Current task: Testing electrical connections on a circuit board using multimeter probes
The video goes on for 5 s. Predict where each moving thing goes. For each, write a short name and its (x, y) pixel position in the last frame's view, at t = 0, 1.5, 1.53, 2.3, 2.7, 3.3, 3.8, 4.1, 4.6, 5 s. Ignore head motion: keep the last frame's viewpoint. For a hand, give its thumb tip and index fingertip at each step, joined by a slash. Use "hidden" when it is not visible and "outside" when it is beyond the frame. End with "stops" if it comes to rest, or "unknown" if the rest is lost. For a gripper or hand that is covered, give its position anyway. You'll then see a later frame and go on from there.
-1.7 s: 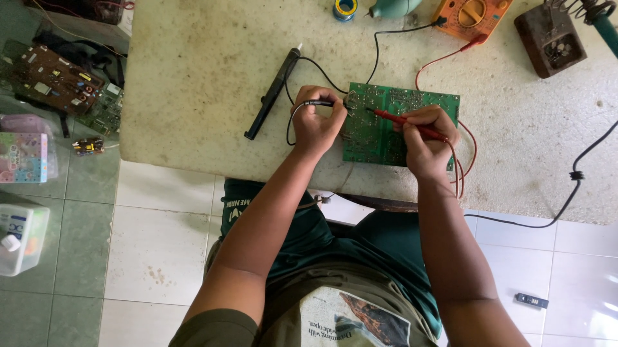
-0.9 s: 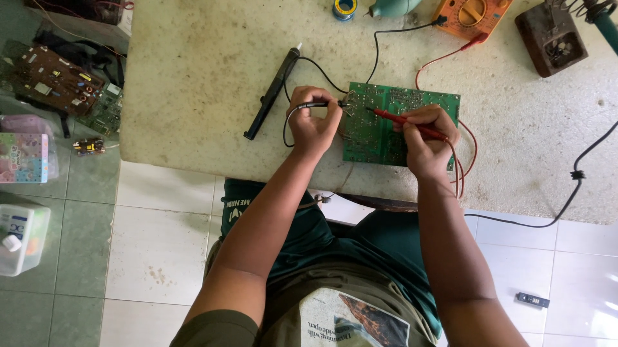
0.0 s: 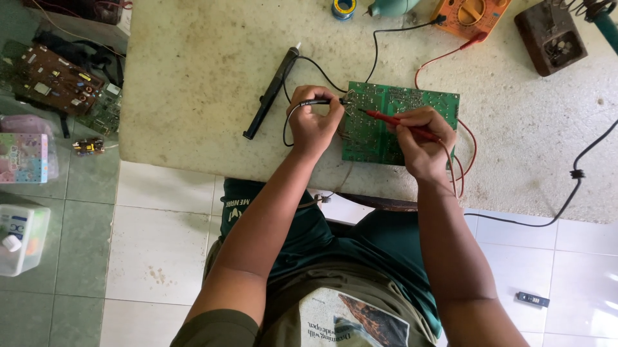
left hand: (335, 99)/(330, 99) (335, 100)/(316, 93) (335, 100)/(317, 94) (336, 102)/(321, 97) stops

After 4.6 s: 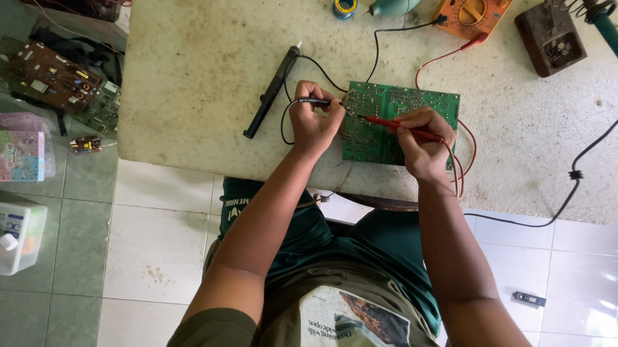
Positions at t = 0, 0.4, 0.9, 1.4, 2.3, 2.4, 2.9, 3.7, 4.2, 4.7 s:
red multimeter probe: (400, 126) (400, 127) (400, 126) (407, 126) (407, 126) (407, 127) (407, 126) (411, 123) stops
right hand: (405, 128)/(405, 129) (404, 127)/(405, 129) (405, 128)/(406, 129) (413, 126)/(414, 128) (412, 125)/(413, 128) (412, 125)/(414, 128) (412, 125)/(414, 128) (416, 125)/(418, 127) stops

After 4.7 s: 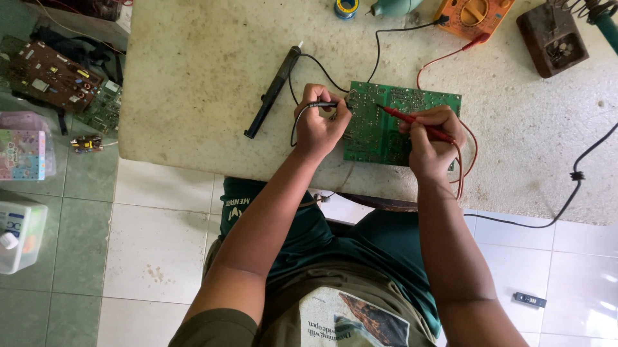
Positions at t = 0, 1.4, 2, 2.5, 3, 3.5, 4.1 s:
left hand: (343, 101)/(328, 100) (342, 99)/(327, 98) (342, 99)/(328, 98) (343, 99)/(328, 98) (342, 100)/(328, 98) (342, 99)/(328, 98) (362, 199)/(355, 191)

